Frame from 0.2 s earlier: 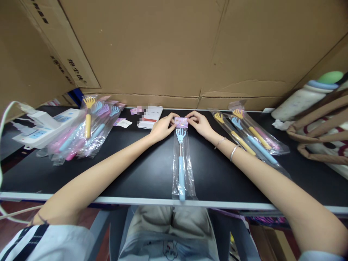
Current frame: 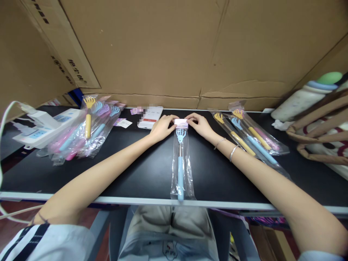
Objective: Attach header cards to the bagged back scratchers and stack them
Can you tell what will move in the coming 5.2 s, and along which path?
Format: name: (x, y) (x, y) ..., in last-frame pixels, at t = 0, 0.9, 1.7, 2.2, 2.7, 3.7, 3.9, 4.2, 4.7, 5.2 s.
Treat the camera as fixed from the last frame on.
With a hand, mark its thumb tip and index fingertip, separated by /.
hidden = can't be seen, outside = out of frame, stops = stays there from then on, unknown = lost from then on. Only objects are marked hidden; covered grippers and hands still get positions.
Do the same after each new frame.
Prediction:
bagged blue back scratcher: (181, 164) (180, 164) (170, 166) (155, 154) (144, 140) (72, 123) (71, 124) stops
left hand: (176, 125)/(178, 120) (175, 126)/(177, 125) (173, 154)/(174, 153) (157, 155)/(160, 147) (138, 139)/(143, 138) (85, 109)/(83, 108) (109, 102)/(109, 102) (167, 120)/(169, 120) (176, 126)/(179, 127) (175, 126)/(179, 127)

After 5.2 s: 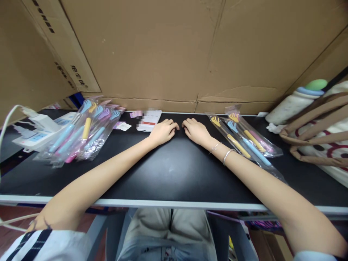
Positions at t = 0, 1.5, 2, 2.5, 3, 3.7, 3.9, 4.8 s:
bagged yellow back scratcher: (231, 138) hidden (205, 146) (204, 142) (187, 146) (183, 151) (181, 159) (181, 159)
left hand: (173, 129)/(177, 130) (173, 129)/(177, 130) (173, 129)/(178, 129) (173, 129)/(178, 129) (173, 128)/(180, 123) (177, 129)/(181, 130) (177, 129)/(180, 130) (179, 130)/(177, 124)

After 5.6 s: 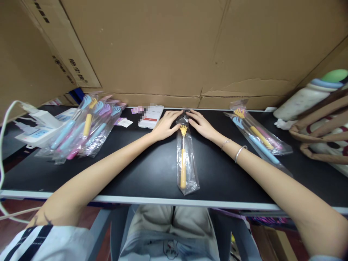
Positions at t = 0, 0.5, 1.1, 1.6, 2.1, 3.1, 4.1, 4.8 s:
bagged yellow back scratcher: (184, 155) (183, 155) (183, 161) stops
left hand: (180, 124)/(184, 112) (178, 121)/(183, 110) (174, 121)/(181, 112) (176, 121)/(182, 115) (175, 122)/(183, 117) (179, 122)/(182, 119) (178, 117)/(183, 118) (179, 120)/(181, 121)
right hand: (188, 120)/(185, 114) (190, 120)/(184, 111) (185, 124)/(180, 117) (186, 124)/(183, 117) (187, 123)/(183, 120) (183, 127)/(182, 128) (186, 122)/(185, 123) (186, 122)/(185, 122)

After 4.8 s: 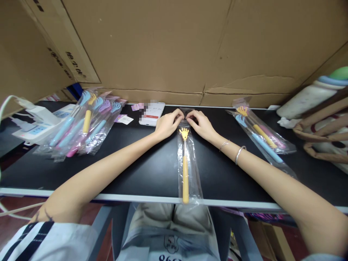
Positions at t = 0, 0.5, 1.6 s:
right hand: (188, 119)/(187, 120) (184, 125)/(186, 120) (183, 126)/(186, 118)

